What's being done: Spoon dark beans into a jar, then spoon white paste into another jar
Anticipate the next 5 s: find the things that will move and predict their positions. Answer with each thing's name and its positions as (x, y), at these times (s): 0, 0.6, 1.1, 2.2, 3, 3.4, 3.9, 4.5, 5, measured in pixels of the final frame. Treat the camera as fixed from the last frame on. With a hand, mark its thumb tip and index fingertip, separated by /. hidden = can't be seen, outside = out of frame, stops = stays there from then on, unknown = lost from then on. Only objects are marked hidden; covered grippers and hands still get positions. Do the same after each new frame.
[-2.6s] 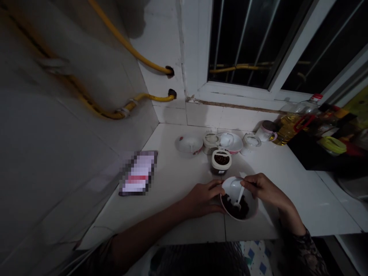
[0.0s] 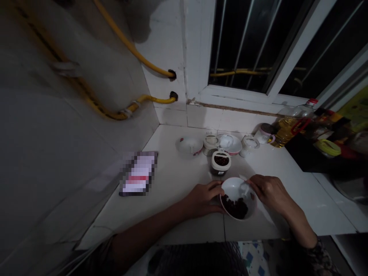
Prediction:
small white plastic spoon: (244, 187) (244, 193) (240, 188) (236, 197) (239, 170) (228, 157) (236, 181) (236, 192) (239, 189)
right hand: (247, 181)/(250, 190) (249, 176)/(256, 188) (244, 173)/(251, 184) (240, 181)/(247, 193) (249, 159)/(251, 171) (235, 156)/(234, 158) (240, 176)/(238, 182) (242, 176)/(246, 188) (245, 174)/(249, 187)

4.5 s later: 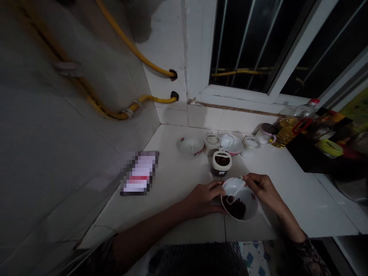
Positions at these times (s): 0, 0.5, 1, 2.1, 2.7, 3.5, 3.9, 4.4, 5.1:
small white plastic spoon: (237, 192) (240, 189) (237, 157) (238, 197) (241, 190) (242, 172) (235, 152) (233, 165) (231, 190)
right hand: (243, 177)/(247, 189) (246, 174)/(250, 187) (248, 148)/(248, 159) (241, 186)/(246, 198) (247, 175)/(253, 187) (248, 160)/(254, 171) (245, 142)/(245, 153) (242, 155)/(244, 166) (229, 180)/(233, 190)

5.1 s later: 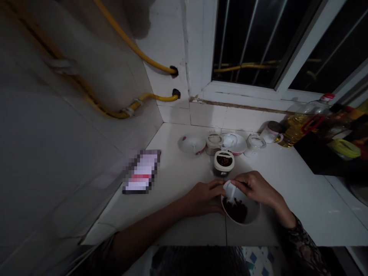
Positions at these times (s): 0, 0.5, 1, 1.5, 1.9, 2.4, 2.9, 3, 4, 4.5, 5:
small white plastic spoon: (233, 192) (238, 196) (237, 181) (233, 159) (240, 178) (243, 200) (244, 192) (245, 190) (243, 189) (243, 188) (243, 186)
right hand: (231, 182)/(236, 192) (238, 176)/(245, 186) (242, 164)/(246, 176) (242, 160)/(240, 163) (247, 166)/(254, 179) (243, 189)/(252, 201) (248, 174)/(255, 187) (248, 172)/(256, 186) (248, 172)/(254, 186) stops

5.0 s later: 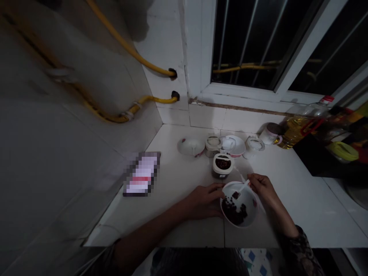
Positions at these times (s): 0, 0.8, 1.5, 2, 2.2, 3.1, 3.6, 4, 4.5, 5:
small white plastic spoon: (241, 189) (236, 160) (240, 203) (242, 197) (242, 195) (242, 173) (232, 159) (237, 186) (237, 202) (241, 191)
right hand: (246, 174)/(251, 187) (249, 158)/(245, 163) (241, 193)/(246, 205) (247, 180)/(253, 193) (246, 179)/(253, 192) (250, 161)/(253, 174) (243, 157)/(241, 161) (246, 182)/(244, 188) (242, 189)/(244, 201) (246, 175)/(252, 190)

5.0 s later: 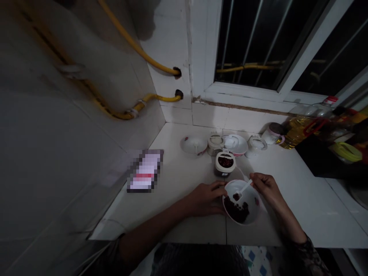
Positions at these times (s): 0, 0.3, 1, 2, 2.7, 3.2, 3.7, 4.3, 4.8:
small white plastic spoon: (243, 189) (242, 189) (243, 182) (231, 161) (230, 159) (243, 165) (252, 195) (252, 202) (250, 198)
right hand: (249, 173)/(254, 188) (248, 172)/(251, 187) (249, 168)/(254, 182) (236, 161)/(238, 165) (239, 159)/(239, 161) (257, 159)/(256, 167) (259, 191)/(261, 196) (265, 189)/(269, 205) (262, 187)/(265, 203)

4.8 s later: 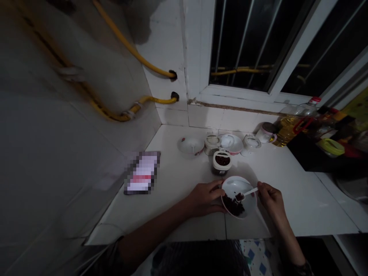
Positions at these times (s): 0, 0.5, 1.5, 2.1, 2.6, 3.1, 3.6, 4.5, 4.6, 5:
small white plastic spoon: (247, 193) (247, 181) (244, 182) (244, 207) (247, 200) (245, 165) (238, 158) (245, 199) (245, 198) (246, 195)
right hand: (257, 182)/(261, 197) (261, 171)/(262, 187) (255, 176)/(253, 184) (256, 197)/(258, 214) (260, 191)/(260, 206) (260, 157)/(257, 170) (251, 158)/(247, 163) (258, 191)/(256, 205) (261, 190)/(259, 204) (260, 186)/(258, 202)

